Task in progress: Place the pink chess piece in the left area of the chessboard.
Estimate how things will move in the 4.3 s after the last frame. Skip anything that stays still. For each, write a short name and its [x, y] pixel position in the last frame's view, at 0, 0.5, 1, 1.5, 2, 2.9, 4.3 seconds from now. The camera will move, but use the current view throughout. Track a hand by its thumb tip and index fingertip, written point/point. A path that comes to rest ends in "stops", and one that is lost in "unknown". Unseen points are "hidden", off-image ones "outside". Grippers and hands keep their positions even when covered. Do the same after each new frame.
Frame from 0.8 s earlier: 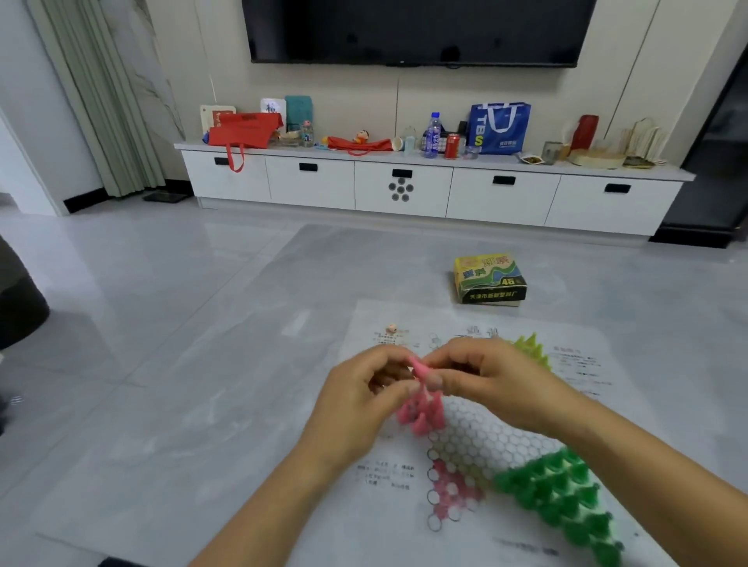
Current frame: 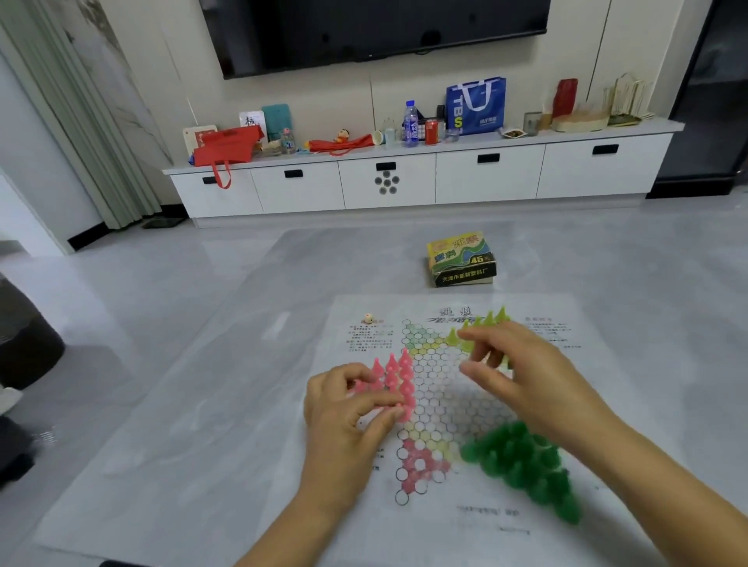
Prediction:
left hand: [408, 406]/[412, 387] [423, 414]/[416, 393] [416, 407]/[417, 400] [418, 408]/[413, 390] [411, 407]/[409, 390] [422, 409]/[385, 363] [417, 416]/[360, 348]
right hand: [455, 359]/[444, 321] [500, 359]/[498, 346] [499, 366]/[494, 354] [497, 369]/[492, 358] [498, 372]/[493, 365] [373, 306]/[366, 293] [525, 386]/[514, 370]

